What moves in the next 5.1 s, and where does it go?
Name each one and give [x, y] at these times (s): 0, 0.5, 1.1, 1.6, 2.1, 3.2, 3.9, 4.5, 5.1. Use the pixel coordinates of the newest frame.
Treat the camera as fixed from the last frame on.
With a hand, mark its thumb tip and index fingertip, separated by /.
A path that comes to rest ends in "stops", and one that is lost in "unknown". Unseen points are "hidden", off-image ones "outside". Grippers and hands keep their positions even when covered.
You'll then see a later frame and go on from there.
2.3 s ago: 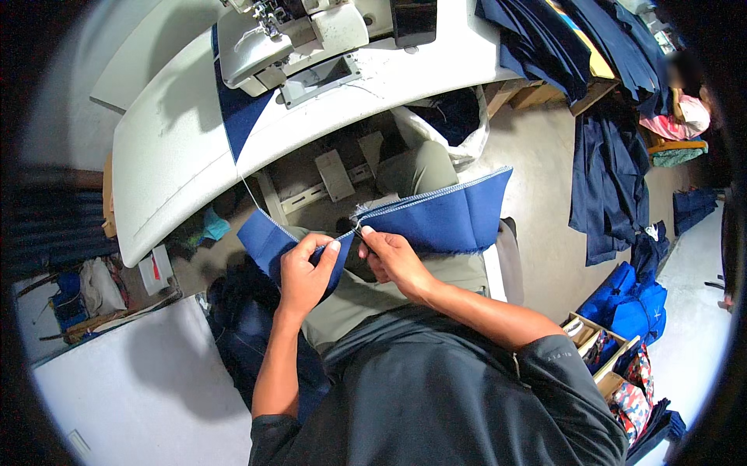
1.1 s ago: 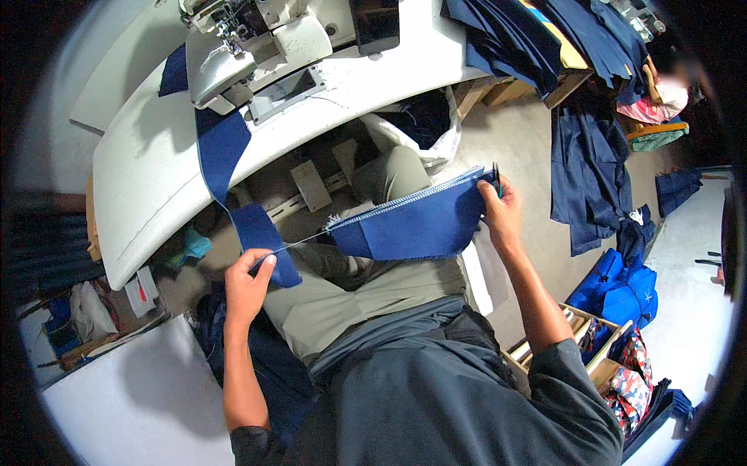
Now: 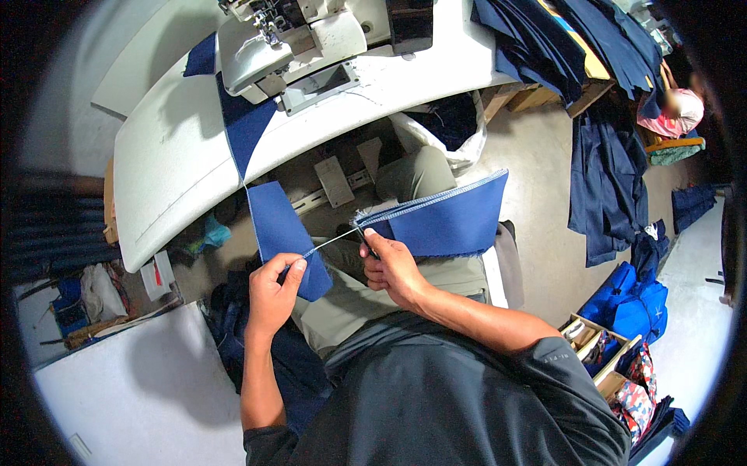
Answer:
thread snips with teal handle: [365, 239] [367, 244] [336, 245] [355, 257] [383, 268] [412, 250] [359, 240] [452, 265] [512, 191]
blue fabric piece: [284, 236] [285, 236] [302, 248] [307, 240] [325, 250] [440, 224] [440, 224] [440, 224] hidden
blue fabric piece: [243, 122] [243, 122] [243, 122] [243, 122] [243, 122] [311, 232] [313, 243] [374, 280] [438, 224]
blue fabric piece: hidden hidden hidden hidden hidden [235, 146] [235, 146] [245, 202] [276, 247]
left hand: [303, 262]/[300, 263] [301, 257]/[300, 258] [321, 254]/[321, 257] [337, 252]/[337, 254] [316, 252]/[330, 262] [328, 247]/[325, 247] [334, 254]/[331, 254] [311, 265]/[317, 275] [332, 238]/[328, 236]
right hand: [369, 231]/[367, 255] [369, 236]/[367, 263] [338, 242]/[343, 266] [336, 271]/[343, 270] [363, 277]/[377, 281] [423, 239]/[414, 258] [364, 234]/[364, 260] [424, 263]/[429, 268] [497, 184]/[500, 189]

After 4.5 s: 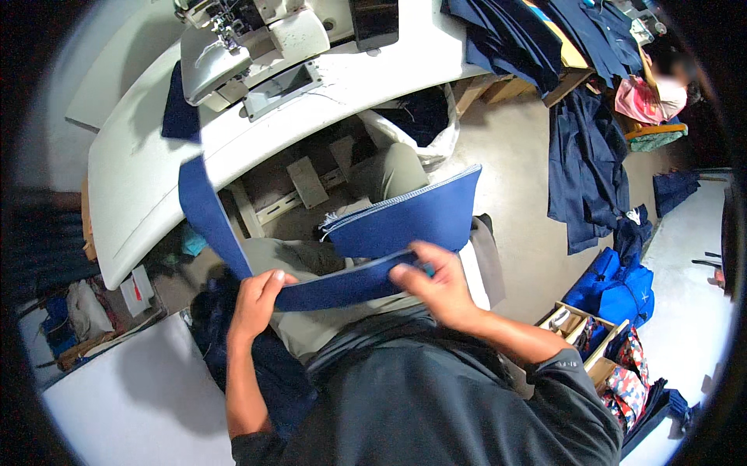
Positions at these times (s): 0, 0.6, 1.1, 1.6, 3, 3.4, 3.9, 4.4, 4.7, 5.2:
thread snips with teal handle: [425, 267] [486, 185] [345, 252] [332, 248] [516, 193] [338, 248] [334, 244] [350, 269] [503, 226] [488, 185]
blue fabric piece: [344, 287] [411, 223] [412, 223] [412, 223] hidden hidden hidden hidden hidden hidden
blue fabric piece: [210, 216] [243, 259] [250, 260] [250, 263] [410, 224] [410, 224] [410, 224] [410, 224] [410, 224] hidden
blue fabric piece: [179, 111] [179, 111] [179, 111] [179, 111] [239, 261] [241, 267] [244, 270] [267, 261] [403, 266] [416, 223]
blue fabric piece: hidden hidden hidden hidden [205, 158] [205, 158] [205, 158] [205, 158] [257, 238] [270, 227]
left hand: [283, 273]/[291, 282] [302, 244]/[298, 242] [307, 251]/[303, 251] [309, 254]/[306, 254] [302, 249]/[298, 251] [305, 253]/[304, 256] [310, 255]/[309, 260] [304, 253]/[312, 262] [284, 285]/[285, 286] [280, 243]/[279, 242]
right hand: [396, 267]/[401, 271] [470, 179]/[474, 184] [357, 243]/[353, 272] [336, 236]/[338, 265] [495, 184]/[493, 190] [346, 243]/[347, 271] [339, 238]/[340, 263] [324, 282]/[331, 287] [466, 230]/[467, 237] [471, 181]/[471, 191]

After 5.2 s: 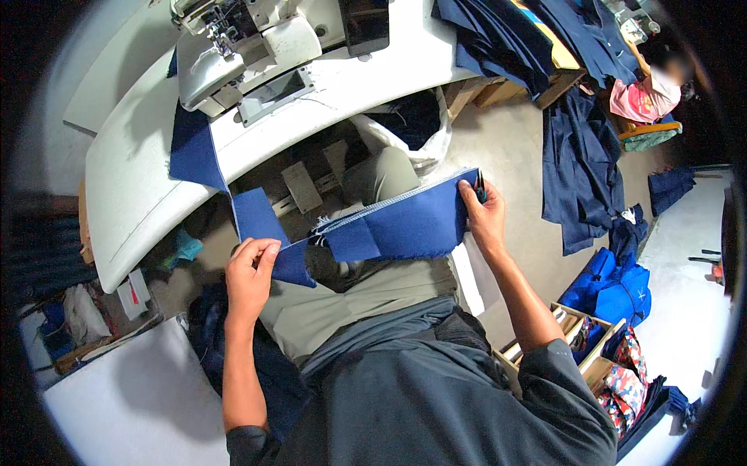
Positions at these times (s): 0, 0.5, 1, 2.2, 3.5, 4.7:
thread snips with teal handle: [480, 188] [485, 199] [334, 255] [481, 206] [496, 199] [412, 201]
blue fabric piece: [264, 231] [256, 237] [259, 239] [395, 256] [403, 227] [397, 231]
blue fabric piece: [193, 149] [193, 149] [193, 149] [219, 262] [246, 270] [277, 250]
left hand: [274, 246]/[273, 246] [276, 251]/[273, 251] [278, 259]/[274, 258] [278, 283]/[282, 285] [293, 254]/[289, 252] [338, 216]/[342, 217]
right hand: [462, 184]/[463, 193] [466, 199]/[456, 210] [339, 249]/[336, 278] [458, 214]/[461, 220] [475, 195]/[474, 198] [400, 203]/[410, 188]

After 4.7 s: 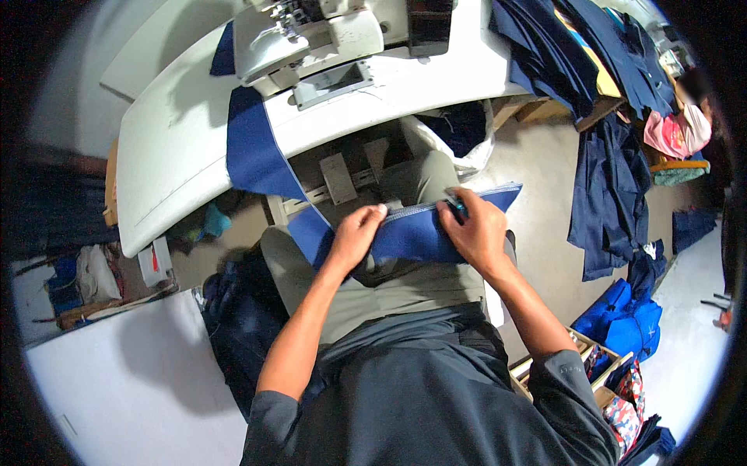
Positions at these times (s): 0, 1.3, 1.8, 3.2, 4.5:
thread snips with teal handle: [455, 205] [433, 258] [543, 207] [376, 243] [540, 207]
blue fabric piece: [434, 233] [451, 230] hidden hidden hidden
blue fabric piece: [313, 235] [371, 267] [453, 250] [450, 229] hidden
blue fabric piece: [254, 151] [254, 151] [265, 276] [287, 264] [441, 230]
blue fabric piece: hidden hidden [225, 161] [225, 161] [297, 262]
left hand: [378, 210]/[381, 212] [364, 238]/[378, 240] [318, 271]/[315, 271] [339, 255]/[335, 252] [332, 250]/[327, 247]
right hand: [443, 206]/[454, 192] [413, 262]/[421, 268] [523, 212]/[523, 219] [381, 235]/[377, 261] [520, 196]/[523, 197]

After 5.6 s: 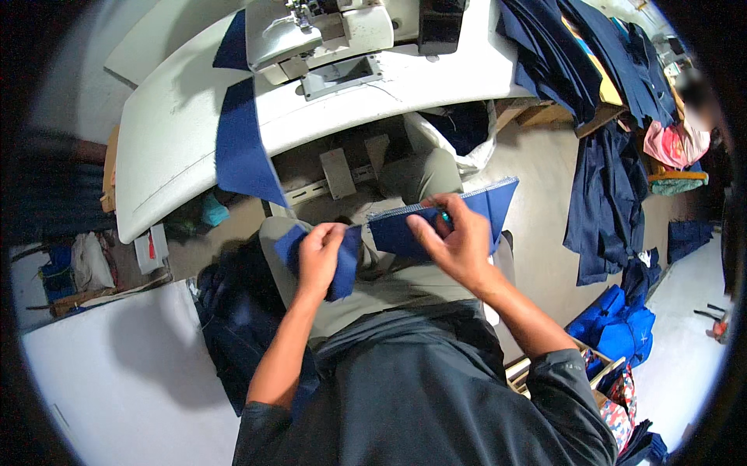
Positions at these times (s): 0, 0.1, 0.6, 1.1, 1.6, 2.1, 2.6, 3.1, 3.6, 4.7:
thread snips with teal handle: [445, 217] [452, 210] [446, 200] [456, 199] [450, 198] [499, 177] [530, 174] [423, 267] [537, 235] [531, 208]
stack of blue fabric pieces: [441, 221] [439, 224] [442, 223] [446, 222] [450, 221] stops
blue fabric piece: [434, 230] [433, 231] [434, 230] [436, 229] [440, 229] [452, 223] [452, 222] [452, 222] [452, 222] hidden
blue fabric piece: [317, 256] [335, 251] [373, 264] [368, 258] [398, 256] [408, 253] [392, 256] [393, 284] [468, 265] [461, 223]
blue fabric piece: [242, 149] [242, 149] [242, 149] [242, 149] [242, 149] [242, 149] [242, 149] [242, 149] [298, 216] [296, 198]
left hand: [340, 227]/[345, 230] [351, 219]/[360, 231] [373, 218]/[388, 226] [375, 214]/[384, 227] [413, 206]/[409, 197] [413, 207]/[409, 201] [389, 209]/[386, 195] [381, 248]/[386, 232] [343, 276]/[347, 287] [345, 226]/[339, 221]
right hand: [416, 220]/[428, 208] [425, 212]/[439, 191] [435, 202]/[447, 193] [443, 200]/[456, 193] [443, 198]/[454, 194] [486, 176]/[483, 186] [518, 166]/[519, 172] [397, 274]/[397, 274] [508, 235]/[506, 240] [510, 197]/[516, 203]

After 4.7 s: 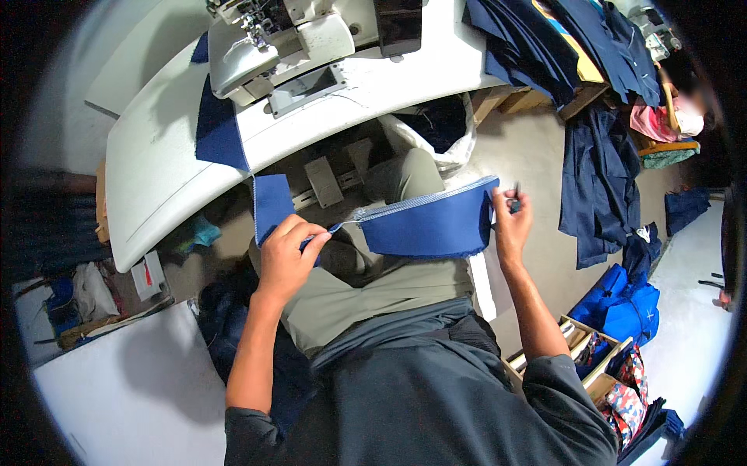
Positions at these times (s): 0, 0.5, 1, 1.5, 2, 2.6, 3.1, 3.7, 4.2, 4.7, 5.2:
thread snips with teal handle: [515, 199] [364, 243] [351, 236] [352, 240] [366, 248] [509, 208] [506, 195] [363, 241] [372, 245] [490, 219] [503, 193]
blue fabric piece: [275, 216] [285, 218] [292, 219] [293, 220] [291, 226] [412, 269] [431, 228] [432, 221] [432, 221] [432, 221] hidden
blue fabric piece: [218, 132] [218, 132] [218, 132] [218, 132] [218, 132] [250, 232] [272, 251] [274, 257] [274, 257] [410, 258] [435, 224]
blue fabric piece: hidden hidden hidden hidden hidden [218, 136] [218, 136] [218, 136] [218, 136] [257, 215] [296, 257]
left hand: [325, 238]/[319, 233] [326, 237]/[321, 238] [324, 235]/[323, 240] [324, 236]/[324, 241] [325, 245]/[324, 248] [304, 259]/[308, 272] [321, 237]/[316, 239] [324, 245]/[320, 247] [328, 249]/[326, 250] [323, 266]/[322, 269] [322, 238]/[317, 239]
right hand: [492, 190]/[499, 196] [370, 238]/[364, 264] [360, 229]/[352, 255] [360, 231]/[353, 258] [348, 250]/[348, 253] [479, 218]/[480, 230] [496, 188]/[497, 194] [370, 236]/[367, 263] [372, 238]/[369, 261] [461, 223]/[462, 229] [486, 190]/[488, 195]

